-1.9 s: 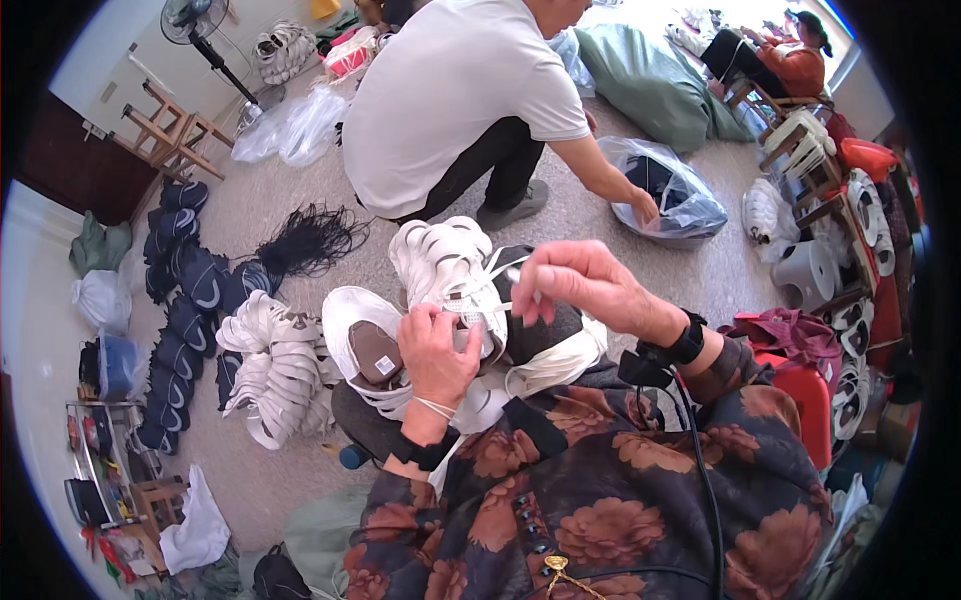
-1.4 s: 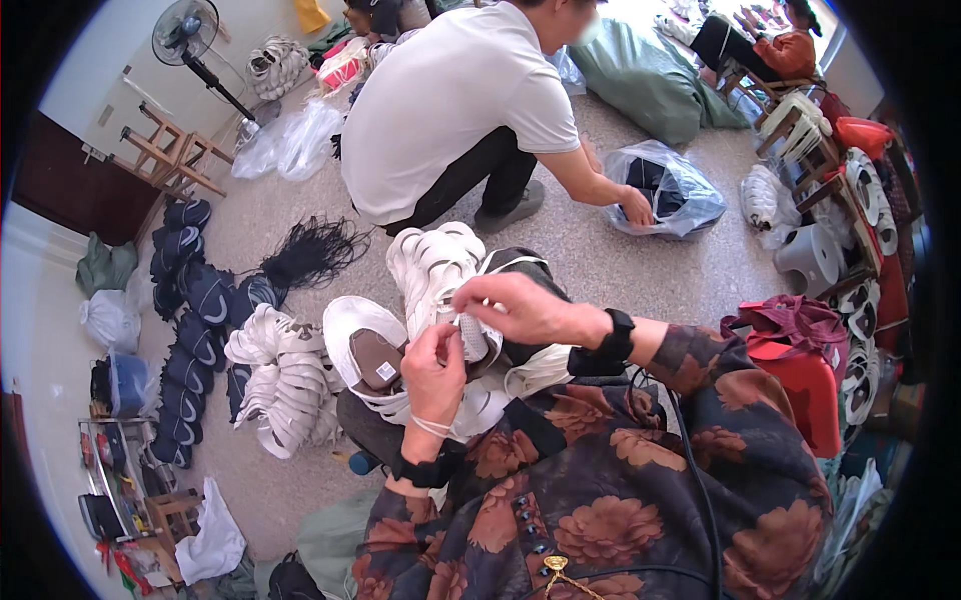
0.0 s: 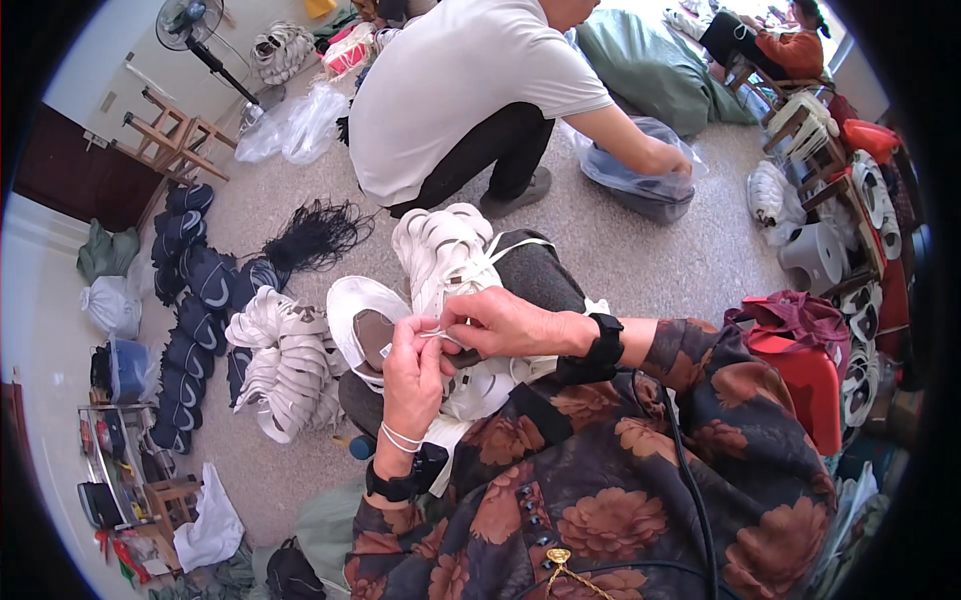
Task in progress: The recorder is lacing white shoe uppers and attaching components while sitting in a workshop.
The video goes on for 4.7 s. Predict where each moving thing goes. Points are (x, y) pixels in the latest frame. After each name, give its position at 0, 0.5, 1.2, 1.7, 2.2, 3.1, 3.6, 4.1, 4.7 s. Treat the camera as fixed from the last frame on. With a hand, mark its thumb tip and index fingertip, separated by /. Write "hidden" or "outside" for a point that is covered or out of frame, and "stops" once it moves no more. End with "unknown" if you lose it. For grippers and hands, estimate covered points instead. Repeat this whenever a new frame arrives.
white shoelace: (438, 331) (449, 301) (462, 399) (503, 321) (468, 303) (467, 301) (466, 297) (474, 294) (474, 291)
left hand: (435, 337)/(436, 324) (435, 315)/(431, 307) (485, 303)/(421, 275) (507, 340)/(509, 334) (498, 331)/(496, 322) (499, 327)/(497, 324) (500, 328)/(495, 326) (488, 324)/(486, 326) (483, 320)/(484, 324)
right hand: (458, 331)/(453, 329) (474, 308)/(471, 300) (503, 579)/(498, 578) (541, 223)/(532, 229) (458, 275)/(458, 268) (452, 272)/(459, 265) (416, 257)/(410, 248) (481, 255)/(479, 250) (483, 249)/(482, 241)

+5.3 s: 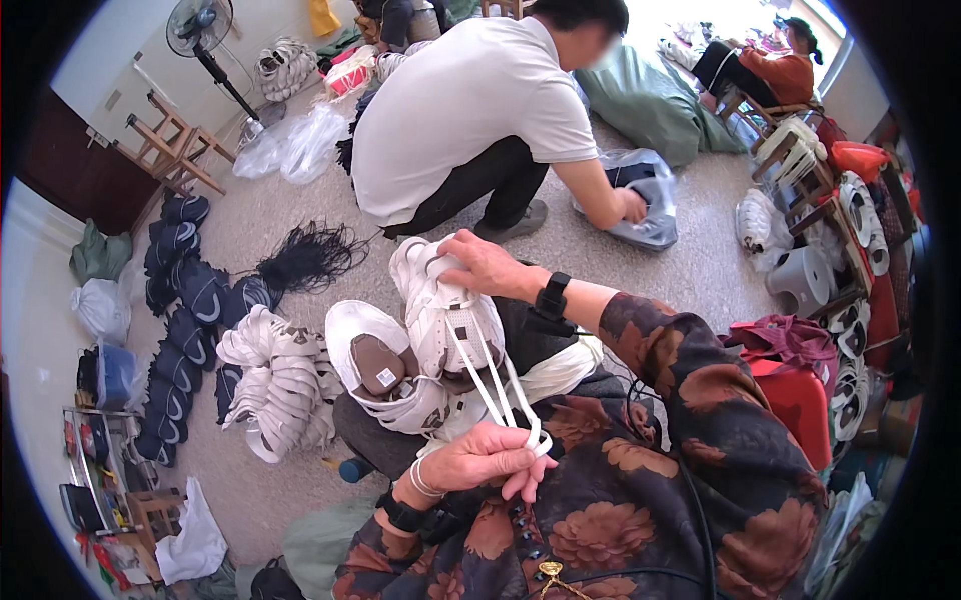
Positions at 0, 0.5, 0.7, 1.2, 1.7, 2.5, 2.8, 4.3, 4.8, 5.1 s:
white shoelace: (495, 387) (501, 370) (512, 343) (489, 347) (494, 341) (499, 395) (481, 415) (473, 362) (491, 312) (502, 311)
left hand: (530, 447)/(534, 474) (501, 375)/(497, 378) (508, 377)/(502, 386) (510, 377)/(506, 389) unknown
right hand: (446, 279)/(442, 252) (523, 371)/(515, 374) (532, 300)/(525, 308) (479, 289)/(471, 284) (496, 307)/(484, 314) (436, 272)/(444, 261) (434, 277)/(439, 265) (501, 386)/(502, 397) (644, 256)/(653, 281) (712, 264)/(709, 278)

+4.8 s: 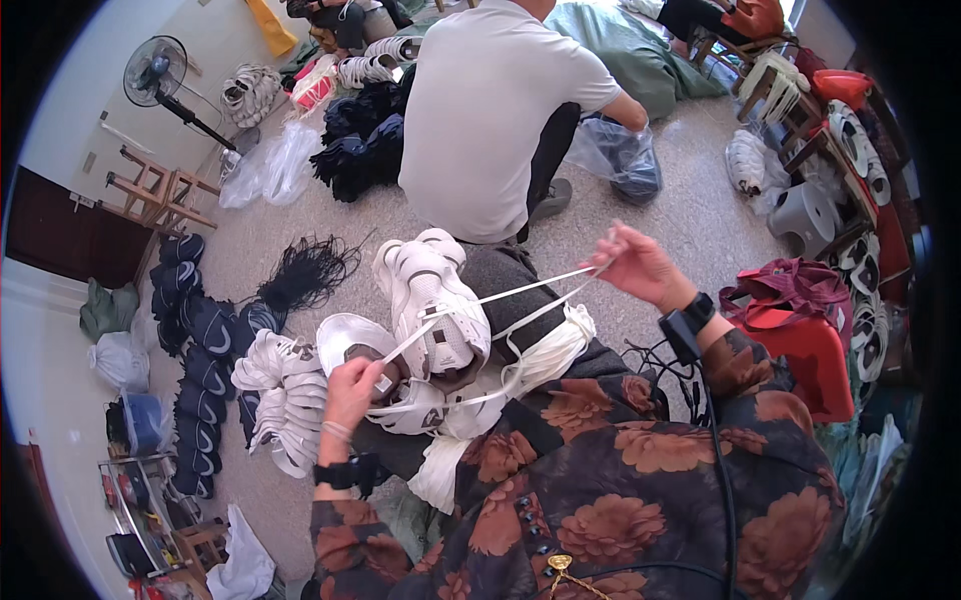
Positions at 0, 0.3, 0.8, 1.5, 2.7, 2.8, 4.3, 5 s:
white shoelace: (466, 306) (481, 301) (466, 303) (448, 310) (446, 323) (446, 322) (405, 351) (444, 323)
left hand: (378, 363)/(377, 377) (331, 396)/(331, 408) (466, 333)/(455, 330) (472, 334)/(449, 316) (474, 342)/(456, 323) (475, 342)/(457, 323) (322, 443)/(325, 439) (436, 338)/(430, 327)
right hand: (618, 221)/(631, 246) (700, 214)/(700, 230) (613, 212)/(609, 206) (473, 309)/(477, 310) (469, 318)/(480, 313) (470, 315)/(481, 312) (467, 320)/(471, 303) (470, 318)/(471, 312)

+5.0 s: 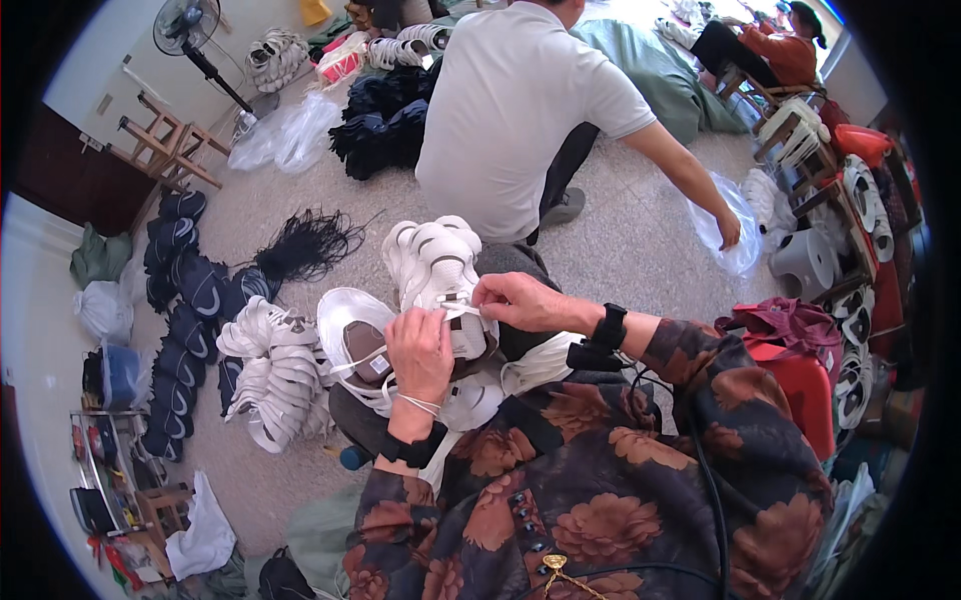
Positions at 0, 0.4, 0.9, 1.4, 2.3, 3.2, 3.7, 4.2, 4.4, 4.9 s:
white shoelace: (455, 310) (439, 321) (430, 357) (452, 302) (494, 278) (460, 297) (446, 304) (433, 308) (431, 306) (514, 301)
left hand: (445, 324)/(441, 312) (418, 345)/(418, 342) (377, 473)/(372, 464) (440, 318)/(437, 298) (413, 321)/(418, 312) (424, 306)/(425, 306) (428, 313)/(424, 300) (424, 316)/(421, 298) (424, 318)/(424, 304) (434, 318)/(428, 298)
right hand: (483, 309)/(484, 303) (483, 323)/(493, 311) (483, 318)/(477, 294) (476, 318)/(460, 282) (573, 216)/(563, 220) (585, 248)/(581, 246) (468, 316)/(460, 309) (441, 308)/(448, 301) (448, 320)/(459, 314) (668, 305)/(673, 314)

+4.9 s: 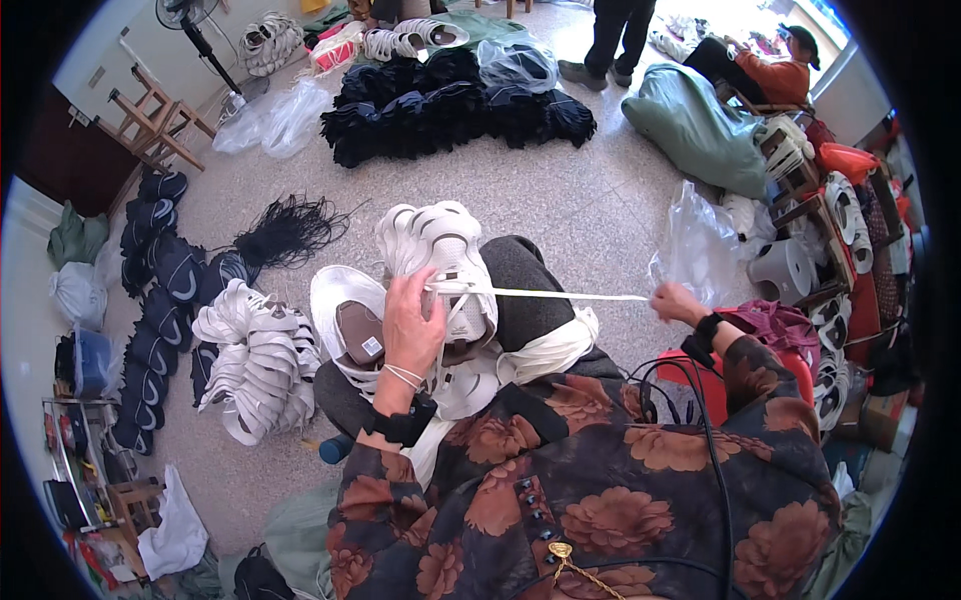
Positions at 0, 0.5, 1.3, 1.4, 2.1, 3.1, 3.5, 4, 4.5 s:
white shoelace: (503, 292) (455, 295) (472, 294) (474, 294) (472, 292) (503, 278) (513, 270) (516, 263) (486, 287)
left hand: (434, 300)/(429, 280) (443, 323)/(440, 310) (434, 304)/(428, 293) (435, 304)/(429, 293) (437, 313)/(438, 302) (366, 342)/(375, 324) (458, 309)/(455, 290) (452, 292)/(455, 286) (369, 336)/(376, 323)
right hand: (656, 302)/(659, 310) (477, 293)/(492, 293) (532, 302)/(546, 305) (539, 303)/(553, 306) (523, 297)/(530, 309) (670, 215)/(673, 242) (712, 197)/(699, 199) (697, 195)/(687, 199) (650, 220)/(647, 224)

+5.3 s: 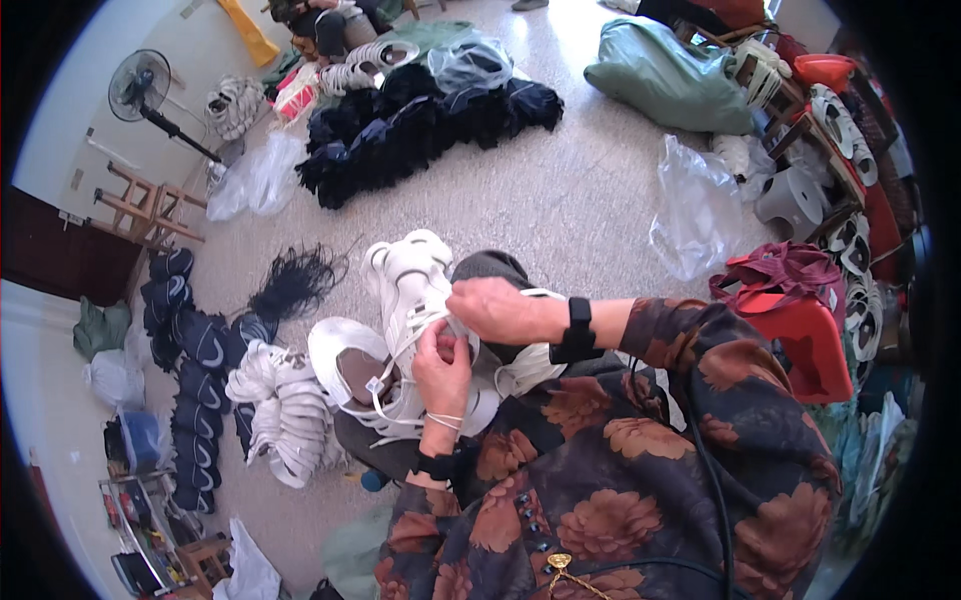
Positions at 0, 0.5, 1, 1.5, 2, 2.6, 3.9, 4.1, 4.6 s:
white shoelace: (435, 319) (439, 326) (441, 334) (414, 350) (434, 325) (426, 373) (435, 323) (434, 323) (440, 317)
left hand: (462, 333)/(448, 322) (440, 338)/(448, 324) (416, 364)/(427, 362) (399, 398)/(390, 388) (436, 345)/(430, 341) (400, 476)/(392, 474) (458, 356)/(446, 354) stops
right hand: (463, 323)/(462, 315) (454, 320)/(466, 313) (465, 325)/(465, 308) (454, 317)/(456, 308) (458, 345)/(463, 323) (464, 331)/(458, 309) (447, 311)/(461, 322) (456, 312)/(473, 319) (460, 299)/(458, 301)

